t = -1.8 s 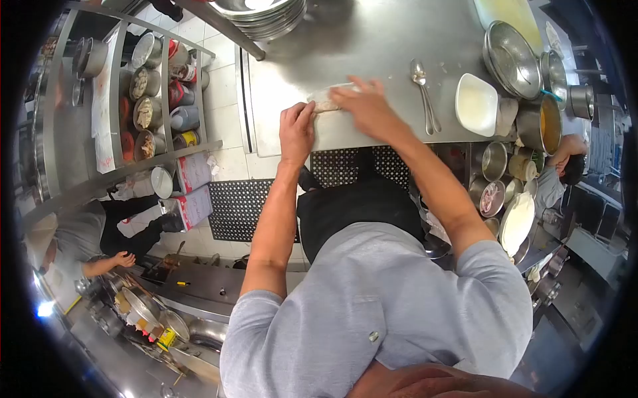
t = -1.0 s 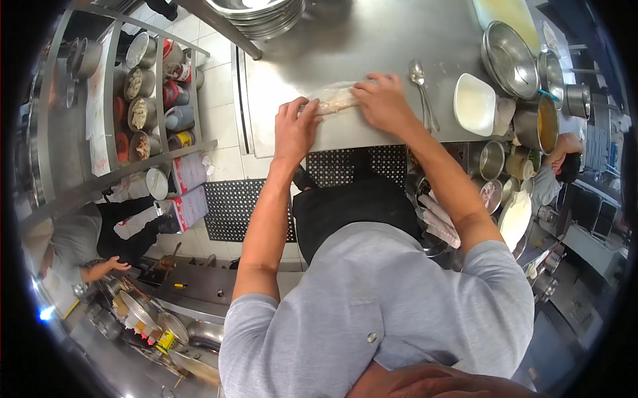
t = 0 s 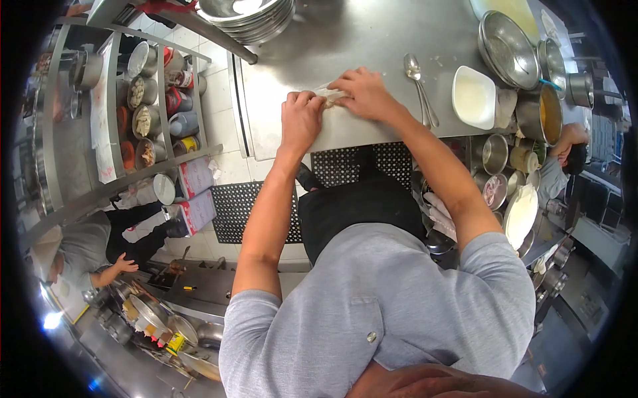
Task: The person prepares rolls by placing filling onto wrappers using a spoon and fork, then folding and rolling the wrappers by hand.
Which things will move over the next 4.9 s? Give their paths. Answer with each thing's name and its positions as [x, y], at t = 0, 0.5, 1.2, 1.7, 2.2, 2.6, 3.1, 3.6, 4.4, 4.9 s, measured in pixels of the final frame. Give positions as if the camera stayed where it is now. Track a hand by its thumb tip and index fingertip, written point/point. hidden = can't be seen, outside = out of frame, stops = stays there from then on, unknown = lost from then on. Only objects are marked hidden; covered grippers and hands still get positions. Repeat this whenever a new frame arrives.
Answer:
filled spring roll: [329, 98] [326, 98] [329, 91] [325, 88] [323, 91] [327, 125] [324, 123] [329, 122] [337, 121] [337, 121]
left hand: [321, 106]/[323, 100] [324, 99]/[321, 94] [320, 100]/[321, 89] [314, 88]/[315, 80] [309, 103]/[308, 88] [309, 146]/[307, 127] [238, 240]/[241, 244] [202, 221]/[209, 226] [180, 296]/[182, 298] [194, 197]/[197, 199]
right hand: [337, 100]/[334, 92] [333, 96]/[333, 91] [337, 94]/[333, 84] [333, 86]/[332, 82] [341, 91]/[334, 83] [356, 129]/[345, 117] [336, 139]/[332, 128] [211, 218]/[208, 216] [167, 242]/[171, 236] [404, 202]/[408, 196]

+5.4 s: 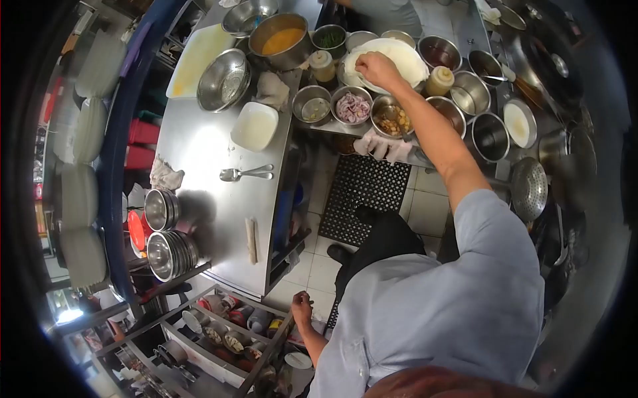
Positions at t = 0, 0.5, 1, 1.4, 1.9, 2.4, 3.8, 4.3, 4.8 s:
thin white wrapper sheet: [395, 62] [395, 62] [397, 55] [399, 50] [399, 37] [365, 34] [336, 29] [299, 58] [193, 209]
left hand: [305, 293]/[305, 293] [325, 143]/[323, 144] [375, 53]/[375, 46] [369, 36]/[366, 38] [378, 36]/[377, 30] [332, 34]/[330, 30] [334, 58]/[331, 52] [259, 54]/[255, 49] [222, 219]/[226, 198]
right hand: [358, 68]/[359, 66] [397, 58]/[397, 55] [417, 100]/[415, 99] [431, 87]/[427, 85] [422, 51]/[420, 41] [385, 25]/[375, 12] [351, 14]/outside [316, 84]/[295, 41] [181, 195]/[154, 188]

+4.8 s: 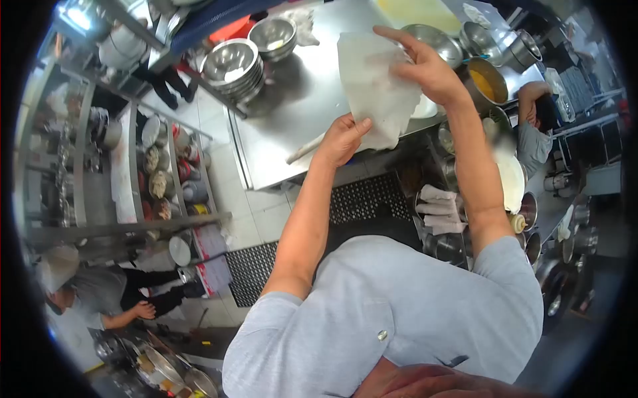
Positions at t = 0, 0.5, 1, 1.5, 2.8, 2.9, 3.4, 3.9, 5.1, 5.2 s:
filled spring roll: [305, 149] [303, 152] [335, 145] [362, 130] [311, 153] [310, 156] [311, 153] [310, 155] [299, 155] [298, 154]
thin white wrapper sheet: [377, 88] [241, 183] [273, 145] [283, 146] [280, 149] [280, 150] [278, 149] [278, 150] [273, 152] [273, 152]
left hand: [366, 119]/[372, 110] [233, 183]/[235, 174] [283, 148]/[286, 141] [320, 160]/[311, 155] [301, 155]/[299, 160] [297, 158]/[296, 159] [314, 158]/[304, 153] [313, 158]/[305, 158] [300, 159]/[295, 158] [299, 159]/[292, 158]
right hand: [395, 72]/[376, 34] [316, 149]/[303, 132] [348, 143]/[349, 139] [372, 123]/[371, 119] [317, 141]/[309, 141] [313, 143]/[307, 141] [320, 149]/[305, 149] [316, 151]/[309, 150] [303, 151]/[296, 152] [304, 151]/[295, 152]

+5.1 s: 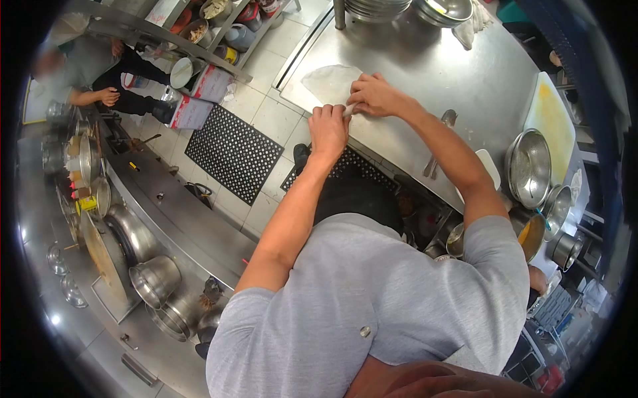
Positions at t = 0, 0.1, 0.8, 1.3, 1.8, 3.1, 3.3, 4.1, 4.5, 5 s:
filled spring roll: [349, 109] [349, 108] [343, 104] [327, 117] [324, 129] [355, 84] [351, 83] [347, 82] [329, 62] [332, 87]
thin white wrapper sheet: [331, 85] [331, 84] [334, 84] [346, 101] [342, 122] [366, 105] [356, 102] [377, 88] [390, 99] [430, 124]
left hand: [347, 116]/[343, 110] [345, 114]/[341, 107] [332, 111]/[331, 102] [326, 115]/[325, 124] [322, 114]/[319, 118] [365, 74]/[368, 77] [359, 71]/[364, 73] [349, 58]/[354, 64] [314, 41]/[322, 42] [326, 70]/[333, 65]
right hand: [356, 112]/[350, 104] [356, 112]/[349, 104] [352, 112]/[349, 103] [332, 130]/[337, 125] [348, 97]/[349, 82] [369, 79]/[371, 79] [365, 76]/[368, 79] [383, 94]/[386, 91] [400, 101]/[401, 98] [449, 147]/[461, 134]

